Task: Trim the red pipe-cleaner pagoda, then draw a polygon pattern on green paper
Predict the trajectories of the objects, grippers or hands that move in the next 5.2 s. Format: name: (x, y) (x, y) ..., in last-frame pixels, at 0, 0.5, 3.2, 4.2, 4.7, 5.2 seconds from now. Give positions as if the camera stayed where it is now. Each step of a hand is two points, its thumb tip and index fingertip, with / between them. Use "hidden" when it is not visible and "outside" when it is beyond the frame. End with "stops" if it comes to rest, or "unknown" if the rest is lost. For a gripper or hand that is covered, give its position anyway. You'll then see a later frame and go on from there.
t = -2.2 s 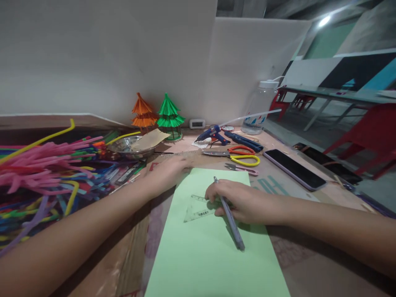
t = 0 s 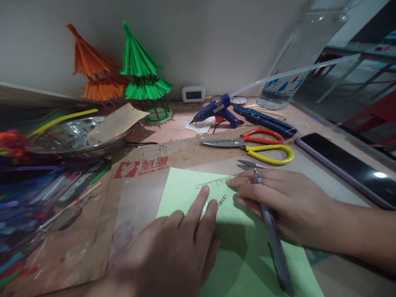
purple pen: (272, 231) (273, 232) (294, 233) (244, 161) (239, 161) (242, 154)
right hand: (244, 202)/(237, 203) (243, 202)/(237, 201) (245, 207)/(234, 192) (193, 176)/(209, 180) (193, 176)/(210, 178) (203, 172)/(217, 174)

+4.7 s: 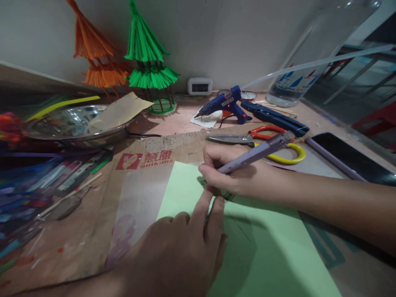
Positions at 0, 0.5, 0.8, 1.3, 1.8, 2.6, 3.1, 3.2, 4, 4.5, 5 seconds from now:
light green paper sheet: (243, 239) (243, 239) (243, 239) (243, 239) (243, 239) outside outside outside hidden hidden hidden
clear triangle ruler: hidden (221, 192) (221, 191) (221, 190) (228, 204) (223, 215) (229, 233) (230, 261) (231, 184) (234, 177) (231, 179)
purple pen: (251, 157) (254, 150) (254, 146) (255, 144) (286, 114) (272, 232) (294, 268) outside (267, 197) (265, 193) (271, 195)
right hand: (200, 171)/(218, 174) (209, 167)/(225, 170) (214, 167)/(228, 170) (217, 165)/(232, 168) (221, 143)/(237, 152) (238, 226)/(234, 201) (249, 265)/(237, 234) outside/(236, 261) (241, 193)/(239, 179) (252, 180)/(251, 178) (250, 182)/(260, 179)

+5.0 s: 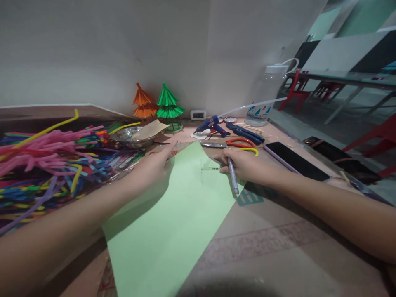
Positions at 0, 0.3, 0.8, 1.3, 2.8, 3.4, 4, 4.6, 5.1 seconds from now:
light green paper sheet: (172, 213) (167, 204) (167, 203) (169, 198) (169, 198) (169, 198) (169, 198) (169, 198) (169, 207)
clear triangle ruler: (210, 167) (210, 168) (212, 172) (214, 176) (223, 180) (223, 183) (225, 181) (231, 182) (216, 174)
purple pen: (233, 175) (231, 180) (231, 180) (230, 181) (240, 184) (238, 192) (240, 177) (243, 181) (230, 173)
left hand: (170, 164)/(174, 141) (176, 156)/(183, 145) (183, 159)/(182, 151) (183, 160)/(182, 151) (185, 162)/(182, 155) (185, 161)/(183, 153) (223, 197)/(223, 179) (230, 196)/(224, 183) (200, 168)/(194, 156)

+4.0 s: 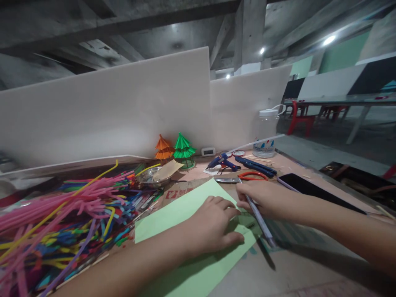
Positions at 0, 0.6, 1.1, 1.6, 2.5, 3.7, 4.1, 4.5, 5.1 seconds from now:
light green paper sheet: (183, 227) (183, 227) (202, 249) (206, 254) (200, 287) (218, 259) stops
clear triangle ruler: (244, 221) (250, 223) (233, 213) (230, 215) (226, 213) (223, 220) (222, 226) stops
purple pen: (258, 216) (262, 221) (247, 212) (247, 209) (255, 230) (247, 238) (256, 239) (257, 236) (260, 238)
left hand: (244, 242)/(241, 219) (253, 241)/(244, 223) (216, 208)/(209, 194) (196, 205)/(196, 192) (180, 207)/(181, 208) (218, 228)/(218, 213) (219, 242)/(219, 237) (211, 258)/(224, 239) (206, 253)/(221, 235)
right hand: (239, 203)/(244, 204) (245, 204)/(248, 207) (242, 202)/(239, 199) (232, 210)/(234, 194) (232, 212)/(229, 214) (229, 226)/(220, 220) (236, 233)/(237, 228) (242, 229)/(236, 230) (248, 230)/(233, 227)

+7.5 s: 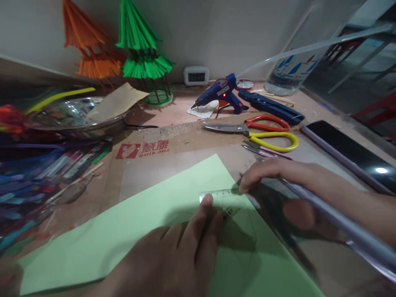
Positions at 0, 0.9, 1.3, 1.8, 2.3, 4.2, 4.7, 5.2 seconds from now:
light green paper sheet: (217, 252) (217, 252) (217, 252) (217, 252) (217, 252) (217, 252) (165, 292) (171, 267)
clear triangle ruler: (222, 204) (221, 211) (222, 213) (222, 212) (222, 211) (227, 247) (227, 247) (244, 238)
purple pen: (331, 219) (266, 172) (275, 186) (271, 170) (261, 164) (258, 132) (281, 141) (357, 123)
left hand: (190, 238)/(218, 215) (186, 243)/(217, 215) (188, 239)/(217, 213) (189, 242)/(217, 214) (188, 245)/(217, 215) (150, 206)/(148, 192) (136, 223)/(141, 206) (161, 165)/(165, 175)
right hand: (264, 215)/(240, 190) (197, 188)/(216, 188) (196, 196)/(216, 191) (198, 185)/(217, 188) (196, 187)/(215, 185) (206, 142)/(214, 152) (223, 139)/(226, 151) (275, 95)/(244, 126)

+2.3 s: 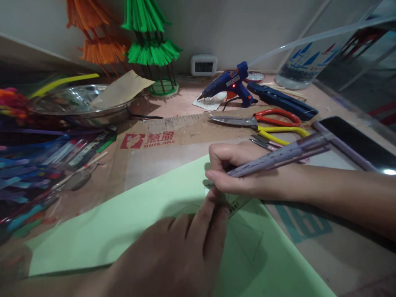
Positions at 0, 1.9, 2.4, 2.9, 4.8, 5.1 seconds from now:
light green paper sheet: (224, 252) (224, 252) (171, 289) (177, 259) (186, 213) (186, 213)
clear triangle ruler: (231, 204) (236, 240) (236, 240) (254, 232) (235, 224) (235, 220)
purple pen: (275, 158) (273, 124) (298, 134) outside (315, 243) (307, 236)
left hand: (194, 236)/(222, 209) (156, 196)/(154, 183) (142, 212)/(147, 196) (167, 156)/(172, 166) unknown
right hand: (204, 179)/(224, 178) (216, 134)/(223, 145) (235, 130)/(235, 144) (305, 77)/(259, 116) (275, 248)/(275, 227) (275, 246)/(276, 227)

